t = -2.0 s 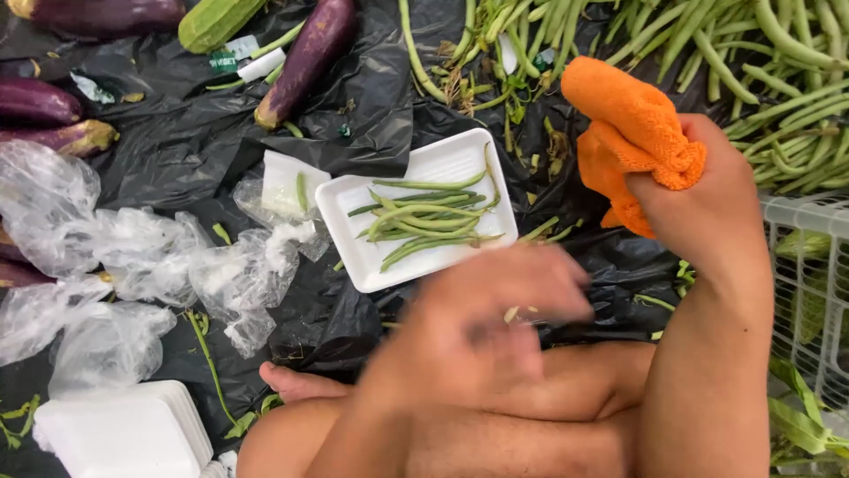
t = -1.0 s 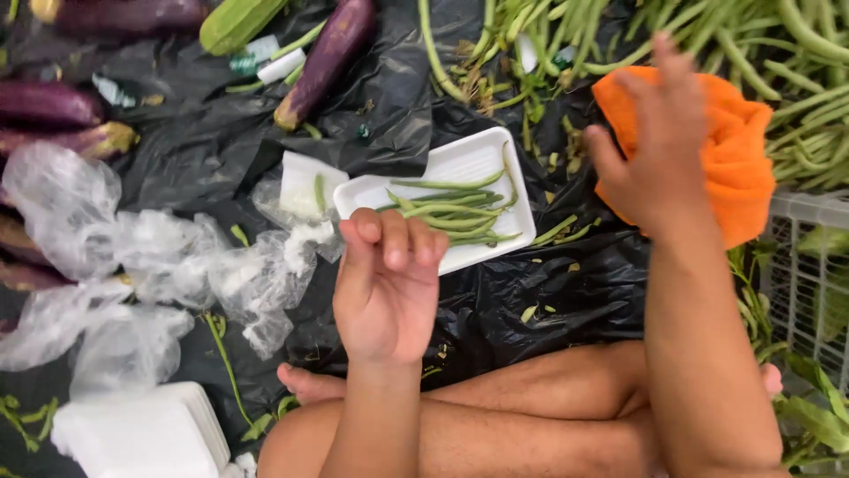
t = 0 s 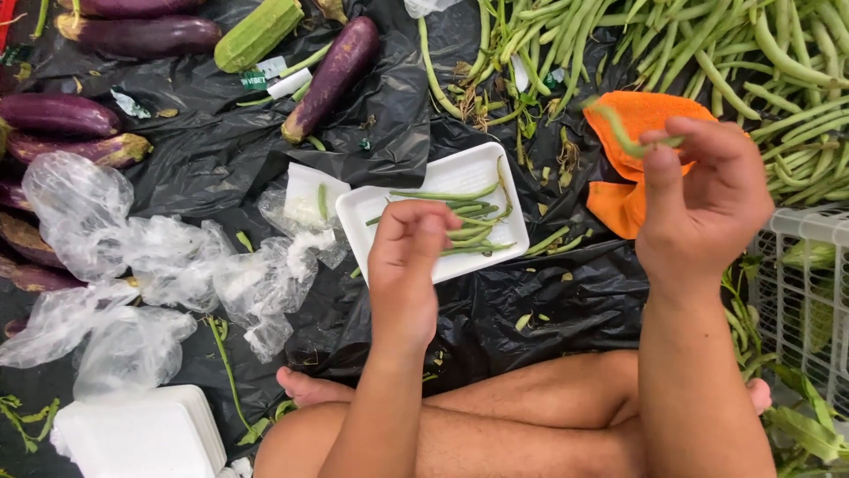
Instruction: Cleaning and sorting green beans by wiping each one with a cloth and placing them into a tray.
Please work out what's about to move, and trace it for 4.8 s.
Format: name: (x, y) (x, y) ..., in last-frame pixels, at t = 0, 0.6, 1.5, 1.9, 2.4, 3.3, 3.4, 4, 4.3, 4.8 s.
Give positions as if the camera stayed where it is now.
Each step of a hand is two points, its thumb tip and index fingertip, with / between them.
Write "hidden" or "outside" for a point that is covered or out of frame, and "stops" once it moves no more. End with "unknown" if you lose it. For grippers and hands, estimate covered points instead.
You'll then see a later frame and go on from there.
orange cloth: (643, 153) (643, 153) (646, 179) (559, 199) (576, 260) (531, 241) (585, 193) (605, 174) (559, 198) (539, 224)
long green bean: (629, 143) (578, 203) (421, 178) (417, 171) (547, 160) (417, 180) (389, 168) (413, 183) (438, 187) (469, 182)
left hand: (434, 225)/(438, 219) (502, 249)/(516, 233) (440, 220)/(450, 196) (442, 214)/(461, 190) (522, 266)/(530, 246) (494, 259)/(451, 187) (409, 205)/(423, 179) (427, 217)/(441, 191) (450, 215)/(466, 195) (472, 224)/(487, 207)
right hand: (648, 148)/(673, 131) (667, 152)/(651, 137) (673, 188)/(655, 142) (616, 234)/(573, 230) (656, 275)/(674, 263) (547, 282)/(541, 208) (578, 242)/(598, 161) (591, 207)/(615, 151) (566, 230)/(533, 169) (533, 266)/(516, 210)

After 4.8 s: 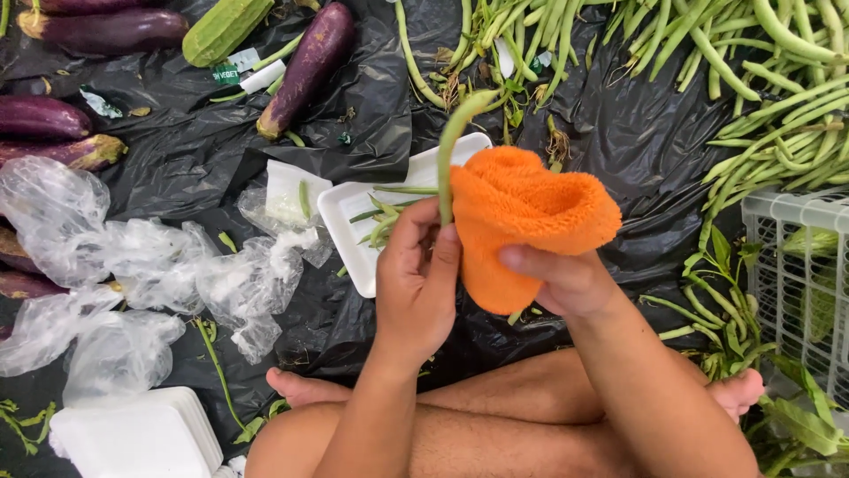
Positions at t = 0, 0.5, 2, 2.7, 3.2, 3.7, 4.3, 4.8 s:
orange cloth: (524, 219) (576, 173) (514, 230) (521, 217) (684, 162) (547, 203) (558, 187) (662, 166)
long green bean: (446, 179) (448, 173) hidden (467, 201) (485, 211) (499, 230) (455, 202) (497, 224)
left hand: (450, 224)/(466, 205) (459, 225)/(461, 185) (482, 259)/(490, 207) (457, 236)/(452, 185) (469, 239)/(478, 213) (482, 234)/(485, 223) (451, 229)/(444, 203) (486, 246)/(493, 220)
right hand: (518, 264)/(499, 206) (531, 195)/(572, 138) (481, 259)/(510, 180) (503, 241)/(502, 193) (783, 145)/(673, 123) (579, 184)/(540, 157) (554, 206)/(552, 165) (727, 148)/(631, 116)

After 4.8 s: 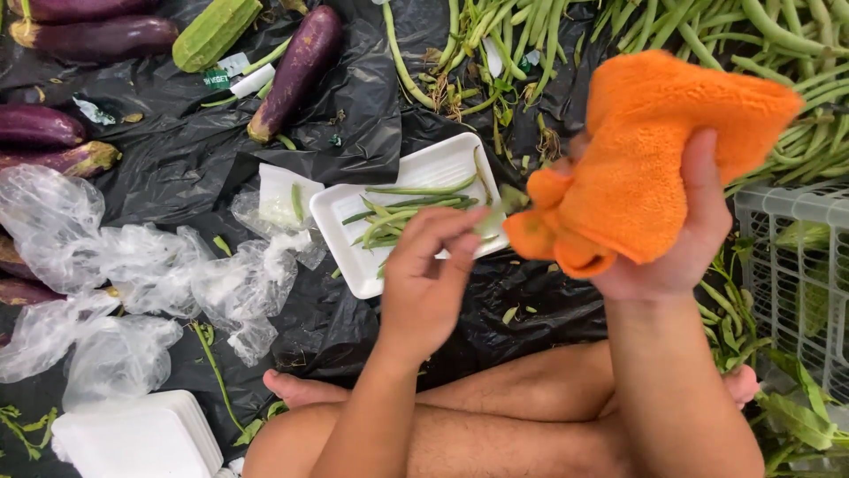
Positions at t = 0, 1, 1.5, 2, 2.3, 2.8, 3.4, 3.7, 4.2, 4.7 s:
orange cloth: (647, 159) (500, 251) (586, 226) (579, 233) (560, 231) (490, 235) (458, 242) (453, 255) (521, 210) (446, 254)
long green bean: (488, 222) (416, 242) (504, 219) (491, 229) (464, 222) (399, 210) (365, 218) (302, 233) (376, 270) (391, 203)
left hand: (477, 243)/(484, 217) (434, 249)/(424, 226) (400, 429)/(388, 368) outside/(276, 466) (388, 300)/(385, 266) (443, 234)/(432, 210) (348, 218)/(362, 204) (239, 226)/(251, 208) (337, 202)/(364, 197) (384, 215)/(398, 214)
right hand: (711, 139)/(616, 110) (453, 304)/(455, 222) (520, 283)/(553, 189) (520, 277)/(543, 204) (507, 272)/(534, 188) (462, 270)/(478, 191) (447, 273)/(446, 196) (496, 276)/(450, 216) (481, 252)/(498, 169) (430, 290)/(422, 203)

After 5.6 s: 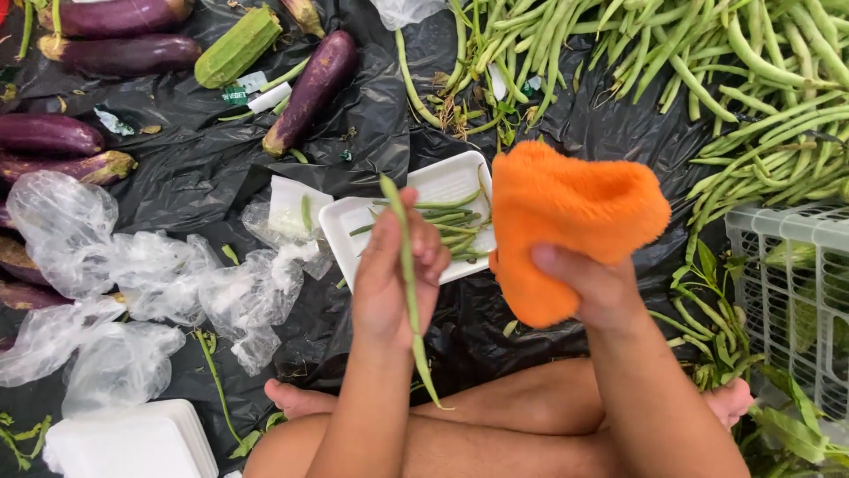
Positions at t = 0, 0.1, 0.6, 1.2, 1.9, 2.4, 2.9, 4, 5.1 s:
orange cloth: (568, 223) (555, 215) (448, 309) (549, 295) (466, 262) (415, 334) (567, 226) (439, 304) (466, 405)
long green bean: (410, 285) (434, 294) (391, 248) (347, 282) (420, 299) (343, 259) (406, 274) (373, 244) (285, 256)
left hand: (388, 216)/(413, 191) (420, 222)/(447, 201) (363, 219)/(379, 203) (300, 207)/(313, 188) (403, 219)/(413, 185) (285, 217)/(281, 179) (374, 212)/(382, 175) (331, 217)/(340, 184) (250, 223)/(244, 189)
right hand: (545, 269)/(544, 195) (525, 263)/(535, 203) (440, 343)/(424, 299) (540, 332)/(496, 266) (451, 295)/(449, 222) (428, 372)/(390, 309) (536, 269)/(515, 200) (426, 330)/(407, 260) (482, 426)/(422, 374)

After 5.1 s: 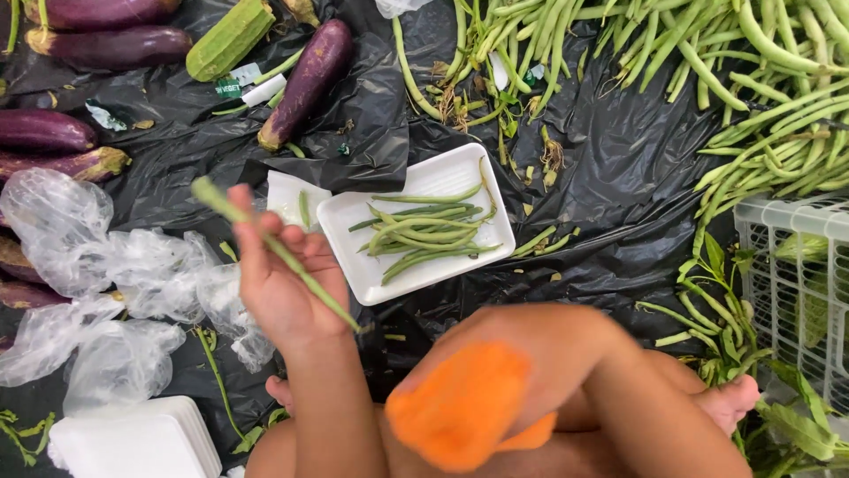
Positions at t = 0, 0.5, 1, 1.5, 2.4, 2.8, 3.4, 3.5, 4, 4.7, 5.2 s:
orange cloth: (464, 405) (460, 264) (418, 362) (513, 219) (521, 323) (455, 257) (405, 379) (427, 408) (490, 237) (441, 399) (467, 264)
long green bean: (281, 255) (401, 205) (323, 249) (449, 240) (340, 246) (398, 183) (286, 242) (288, 244) (430, 233) (297, 246) (406, 184)
left hand: (246, 221)/(240, 187) (403, 229)/(415, 191) (282, 223)/(294, 190) (439, 223)/(448, 195) (310, 207)/(330, 176) (396, 223)/(408, 198) (242, 233)/(242, 200) (238, 233)/(239, 199) (406, 218)/(424, 202) (250, 226)/(253, 199) (428, 234)/(448, 198)
right hand: (480, 426)/(420, 374) (436, 302)/(438, 224) (430, 401)/(386, 325) (487, 255)/(487, 207) (532, 362)/(483, 281) (427, 295)/(435, 209) (424, 420)/(388, 379) (455, 441)/(406, 409) (459, 279)/(473, 203) (467, 432)/(416, 398) (446, 298)/(450, 217)

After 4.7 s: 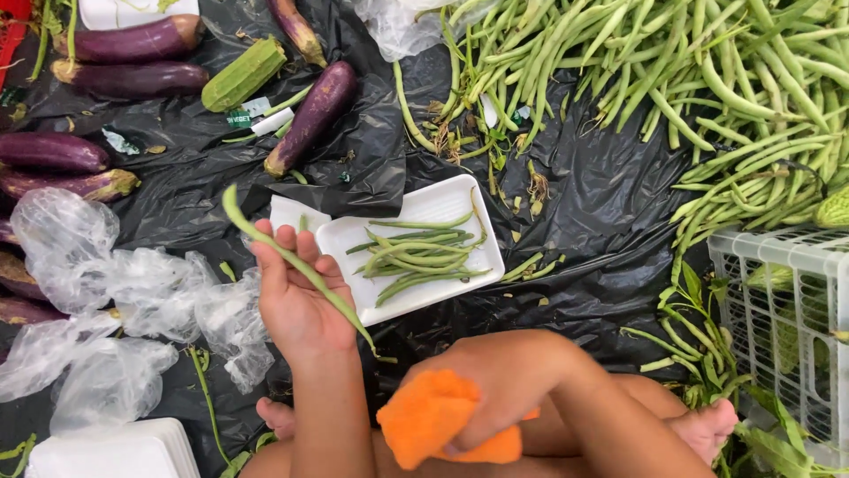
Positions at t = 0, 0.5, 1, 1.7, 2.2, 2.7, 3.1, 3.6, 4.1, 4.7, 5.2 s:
orange cloth: (435, 417) (461, 285) (542, 234) (511, 255) (650, 196) (642, 196) (640, 197) (451, 259) (420, 253) (425, 249) (388, 241)
long green bean: (300, 268) (406, 213) (479, 227) (471, 226) (487, 275) (459, 258) (462, 252) (473, 250) (484, 249) stops
curved green bean: hidden hidden (548, 95) (548, 95) (548, 95) (548, 95) (548, 95) (548, 95) (548, 95) (536, 105) (560, 141)
left hand: (258, 247)/(262, 223) (425, 259)/(444, 226) (472, 275)/(486, 228) (448, 273)/(460, 226) (451, 299)/(484, 265) (431, 275)/(458, 252) (456, 267)/(466, 236) (435, 265)/(421, 221) (391, 241)/(389, 206) (390, 240)/(392, 206) (369, 230)/(397, 215)
right hand: (461, 448)/(411, 417) (441, 318)/(446, 242) (516, 266)/(523, 212) (502, 278)/(496, 235) (667, 191)/(628, 158) (657, 187)/(614, 160) (653, 189)/(609, 163) (431, 307)/(440, 208) (518, 176)/(538, 130) (535, 173)/(538, 155) (623, 177)/(623, 153)

